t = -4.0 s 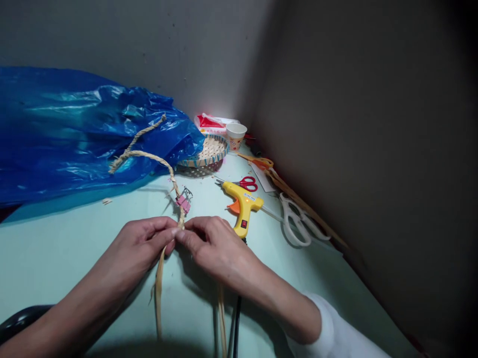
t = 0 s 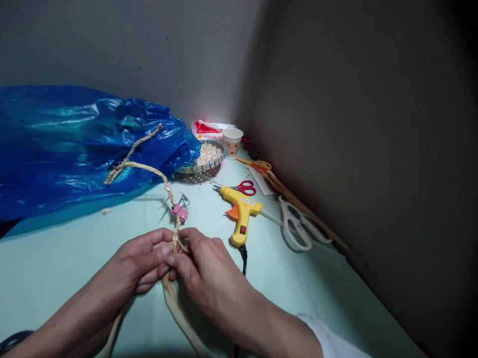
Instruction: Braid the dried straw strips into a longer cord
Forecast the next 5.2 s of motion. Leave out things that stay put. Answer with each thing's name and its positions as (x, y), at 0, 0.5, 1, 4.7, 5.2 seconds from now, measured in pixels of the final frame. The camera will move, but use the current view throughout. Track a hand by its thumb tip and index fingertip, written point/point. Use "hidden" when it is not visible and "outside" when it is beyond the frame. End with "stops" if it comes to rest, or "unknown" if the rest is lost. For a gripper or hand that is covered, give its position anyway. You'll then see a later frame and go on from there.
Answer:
wide dried straw strip: hidden hidden hidden (270, 251) (210, 280)
left hand: (186, 246)/(178, 249) (182, 243)/(171, 266) (178, 251)/(178, 263) (190, 240)/(179, 256) (193, 252)/(186, 251)
right hand: (172, 251)/(169, 253) (188, 260)/(184, 264) (183, 246)/(182, 262) (239, 214)/(245, 223) (200, 256)/(210, 260)

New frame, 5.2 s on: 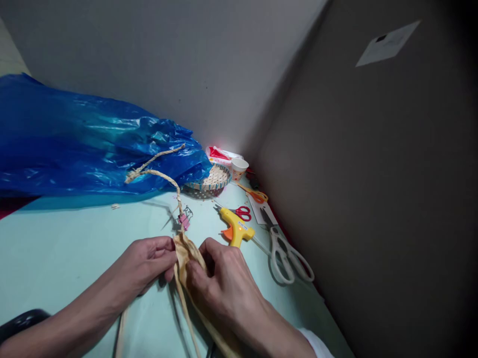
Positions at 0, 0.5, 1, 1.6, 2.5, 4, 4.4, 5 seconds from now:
wide dried straw strip: (197, 293) (192, 311) (192, 316) (202, 320) (173, 244) (247, 283) (205, 334) (200, 285)
right hand: (192, 266)/(201, 272) (185, 261)/(192, 268) (186, 259)/(187, 254) (187, 256)/(188, 259) (178, 255)/(177, 250) unknown

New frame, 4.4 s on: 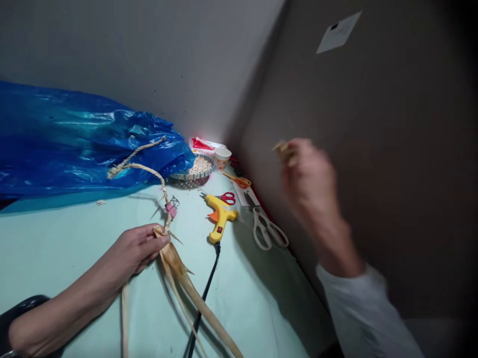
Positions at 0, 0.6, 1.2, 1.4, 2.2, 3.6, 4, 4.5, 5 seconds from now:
wide dried straw strip: (196, 296) (189, 261) (202, 295) (180, 241) (181, 253) (194, 316) (173, 245) (173, 245) hidden
left hand: (179, 236)/(164, 247) (178, 241)/(169, 245) (172, 249)/(167, 240) (172, 247)/(171, 241) (175, 241)/(170, 239) (177, 239)/(166, 245) (181, 241)/(170, 247) (182, 240)/(168, 245) (181, 238)/(172, 245)

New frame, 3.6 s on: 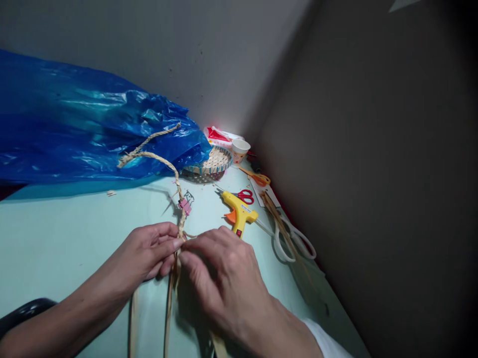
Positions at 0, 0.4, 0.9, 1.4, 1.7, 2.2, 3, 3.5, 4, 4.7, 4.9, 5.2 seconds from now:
wide dried straw strip: (213, 336) (187, 246) (187, 247) hidden hidden hidden (147, 316) (126, 321) (140, 326) (141, 318) (143, 317) (143, 313)
right hand: (183, 254)/(185, 257) (189, 262)/(189, 264) (201, 272)/(191, 264) (194, 264)/(187, 261) (193, 269)/(180, 260) (165, 287)/(175, 261) (191, 247)/(192, 256) (185, 242)/(188, 252) (177, 243)/(187, 261) (176, 243)/(191, 266) (169, 244)/(181, 269) (179, 246)/(181, 271)

